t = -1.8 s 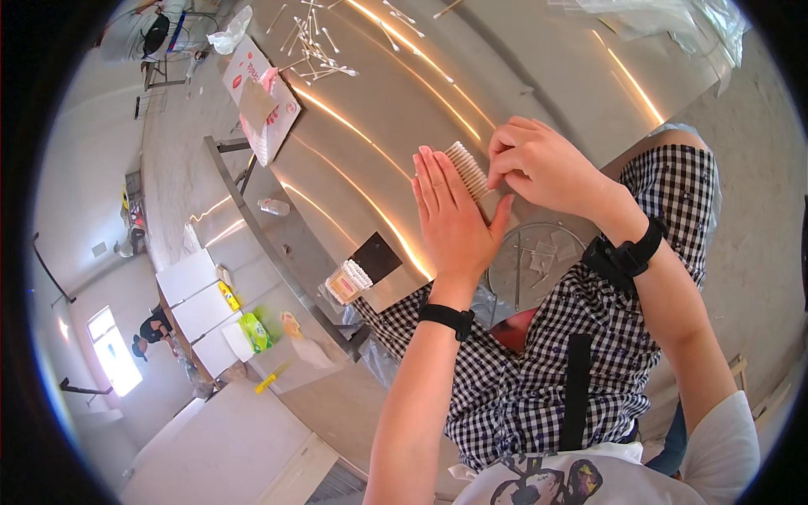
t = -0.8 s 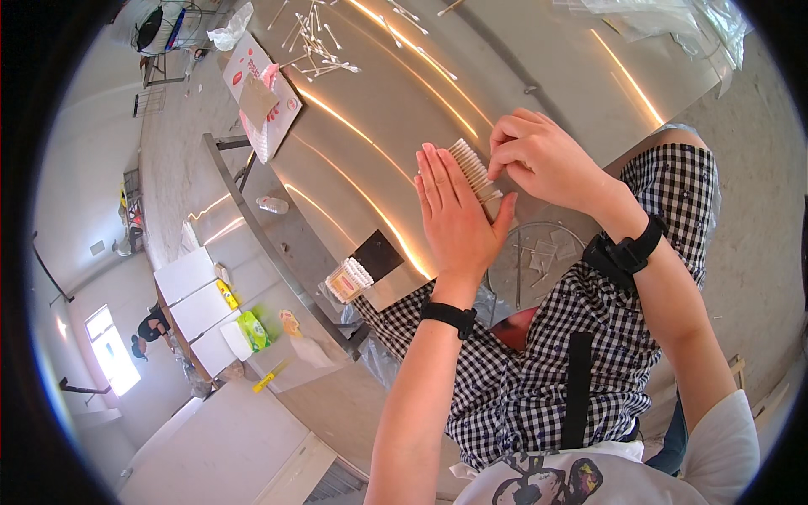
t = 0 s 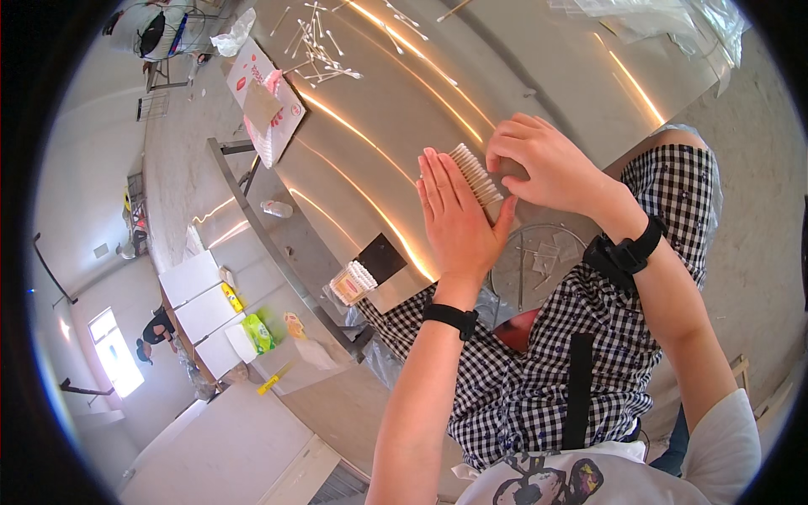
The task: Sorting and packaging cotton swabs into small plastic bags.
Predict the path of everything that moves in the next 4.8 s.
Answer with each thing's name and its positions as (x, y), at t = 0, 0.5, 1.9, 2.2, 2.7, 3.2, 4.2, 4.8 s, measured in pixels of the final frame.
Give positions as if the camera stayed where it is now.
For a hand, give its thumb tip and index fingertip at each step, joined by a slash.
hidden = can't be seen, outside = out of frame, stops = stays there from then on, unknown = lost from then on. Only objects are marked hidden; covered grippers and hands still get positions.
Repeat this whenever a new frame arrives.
right hand: (512, 175)/(507, 169) (501, 199)/(494, 172) (505, 141)/(492, 128) (502, 143)/(489, 132) (500, 142)/(490, 131) stops

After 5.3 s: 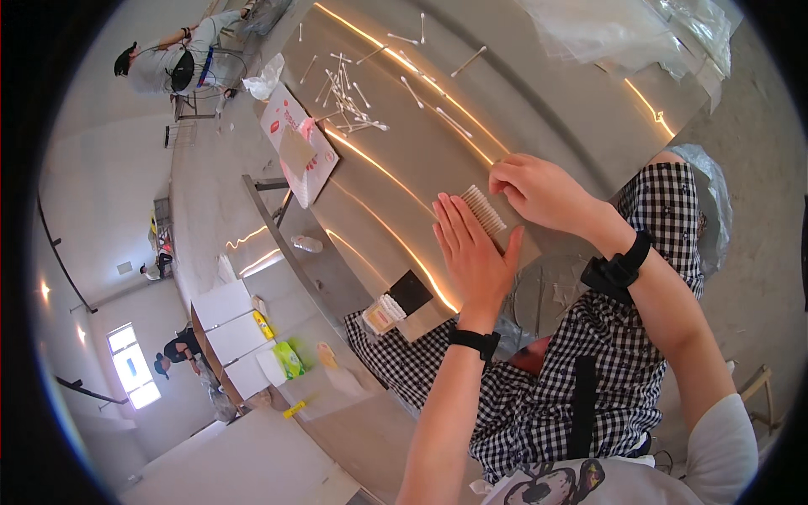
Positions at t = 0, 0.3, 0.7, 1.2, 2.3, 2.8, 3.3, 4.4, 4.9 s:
right hand: (511, 188)/(504, 188) (516, 209)/(512, 215) (515, 209)/(513, 218) (517, 211)/(513, 220) (517, 203)/(511, 210) (515, 203)/(511, 213) (515, 203)/(512, 214) (519, 212)/(516, 220) (517, 203)/(511, 210)

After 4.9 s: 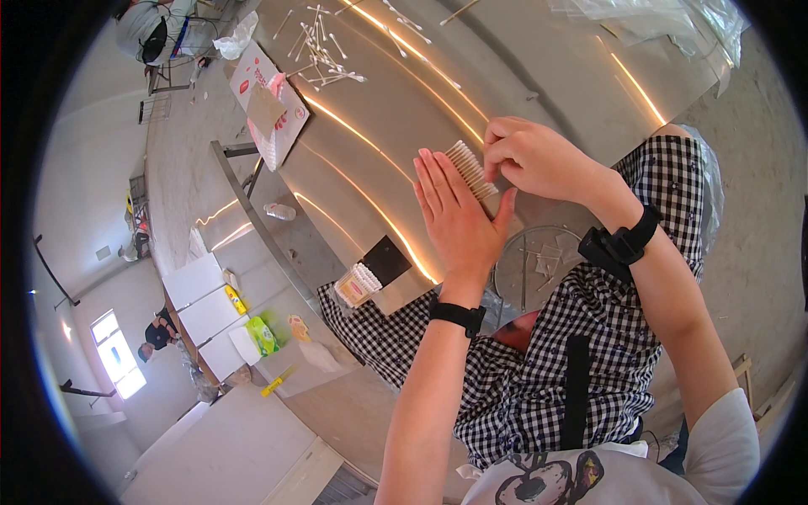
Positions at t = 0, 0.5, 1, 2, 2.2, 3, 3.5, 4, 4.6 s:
row of cotton swabs: (468, 174) (468, 175) (468, 175) (470, 175) (469, 176) (494, 174) (507, 151) (476, 192) (444, 219)
right hand: (508, 166)/(501, 173) (506, 163)/(498, 169) (506, 159)/(491, 164) (499, 154)/(486, 153) (496, 155)/(485, 155) (481, 147)/(473, 142) (500, 104)/(488, 89) (457, 152)/(437, 123) (435, 190)/(400, 156)

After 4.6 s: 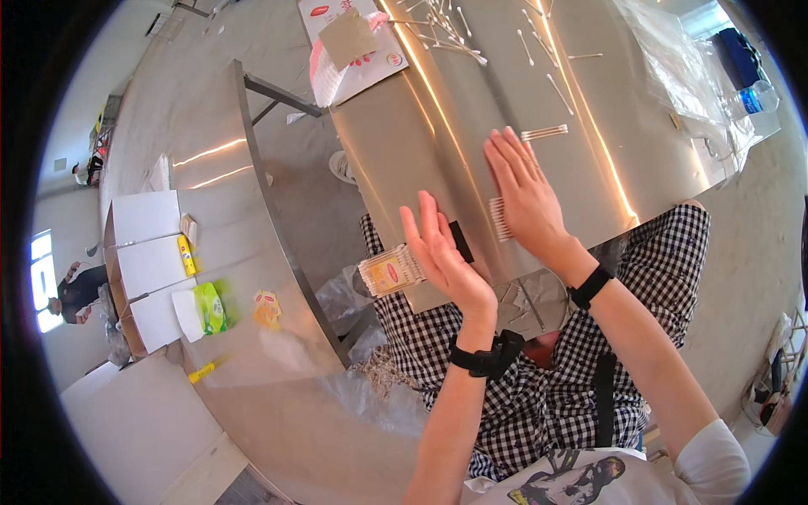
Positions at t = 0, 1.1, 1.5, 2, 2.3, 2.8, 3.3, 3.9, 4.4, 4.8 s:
row of cotton swabs: (511, 216) (430, 253) hidden hidden hidden hidden hidden hidden hidden hidden
small labeled bag of cotton swabs: (391, 271) (406, 262) (401, 267) (403, 266) (373, 280) (394, 263) (455, 294) (521, 232) stops
left hand: (433, 234)/(404, 206) (371, 234)/(383, 254) (368, 236)/(384, 258) (409, 297)/(386, 251) (395, 282)/(393, 255) (400, 259)/(391, 241) (452, 289)/(439, 274) (518, 228)/(518, 224) (507, 232)/(511, 221) (508, 234)/(506, 216)
right hand: (507, 185)/(491, 141) (426, 221)/(412, 187) (405, 234)/(391, 198) (436, 221)/(418, 197) (361, 284)/(355, 235) (529, 253)/(513, 216) (483, 296)/(457, 262) (533, 223)/(513, 209) (526, 226)/(506, 212) (520, 224)/(500, 213)

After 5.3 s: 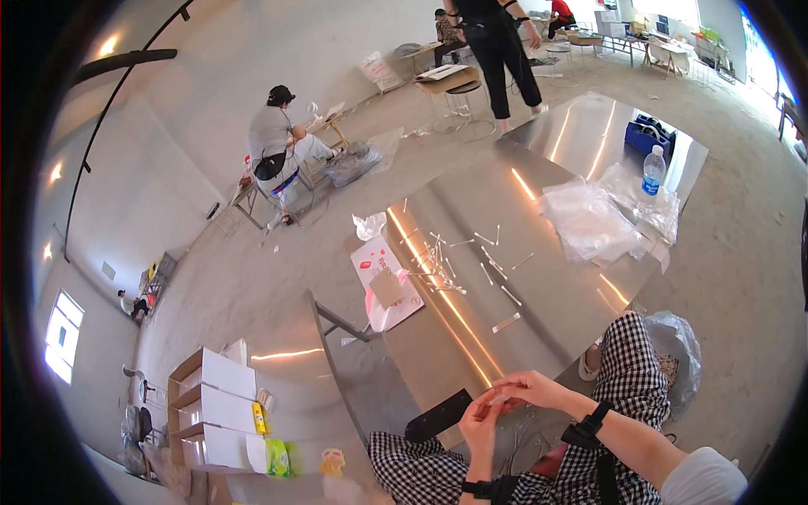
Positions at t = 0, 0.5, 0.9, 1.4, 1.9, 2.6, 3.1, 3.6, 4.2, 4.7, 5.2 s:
small labeled bag of cotton swabs: (504, 396) (505, 391) (498, 394) (496, 402) (492, 401) (503, 400) (502, 397) (498, 397) (502, 394) (511, 399) (503, 434)
left hand: (498, 399)/(492, 388) (492, 408)/(492, 400) (482, 411)/(480, 395) (496, 407)/(489, 396) (496, 401)/(494, 396) (497, 400)/(497, 397) (494, 400)/(489, 390) (492, 399)/(491, 393) (496, 394)/(496, 391) (501, 399)/(500, 396) (486, 434)/(484, 434)
right hand: (502, 389)/(491, 387) (502, 408)/(494, 389) (508, 411)/(490, 388) (505, 406)/(499, 394) (505, 395)/(504, 395) (508, 393)/(509, 390) (505, 395)/(501, 389) (505, 389)/(501, 390) (511, 385)/(507, 385) (516, 389)/(511, 388) (503, 424)/(499, 422)

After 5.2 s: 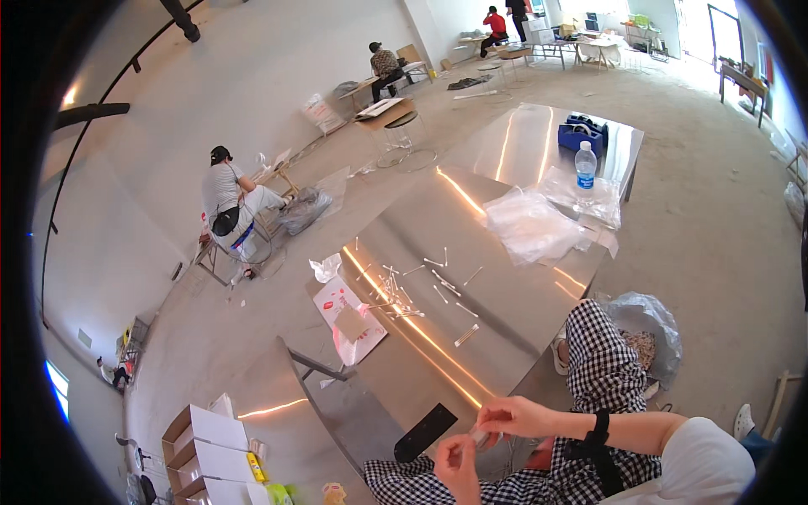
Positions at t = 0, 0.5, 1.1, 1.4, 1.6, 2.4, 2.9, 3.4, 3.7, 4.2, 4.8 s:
small labeled bag of cotton swabs: (482, 433) (482, 454) (492, 457) (495, 451) (497, 439) (494, 394) (468, 428) (266, 469) stops
small empty clear plastic bag: hidden hidden hidden hidden hidden hidden outside outside outside outside (463, 467)
left hand: (470, 439)/(468, 439) (476, 459)/(469, 458) (491, 465)/(485, 465) (493, 468)/(482, 466) (504, 445)/(488, 435) (487, 397)/(484, 390) (460, 423)/(462, 422) outside outside outside (485, 485)/(486, 477)
right hand: (482, 426)/(479, 425) (482, 456)/(481, 448) (509, 442)/(513, 439) (515, 435)/(517, 432) (510, 428)/(504, 422) (499, 385)/(495, 385) (520, 401)/(512, 398) (527, 405)/(523, 407) (529, 414)/(526, 416) (526, 422)/(522, 422) (490, 482)/(477, 474)

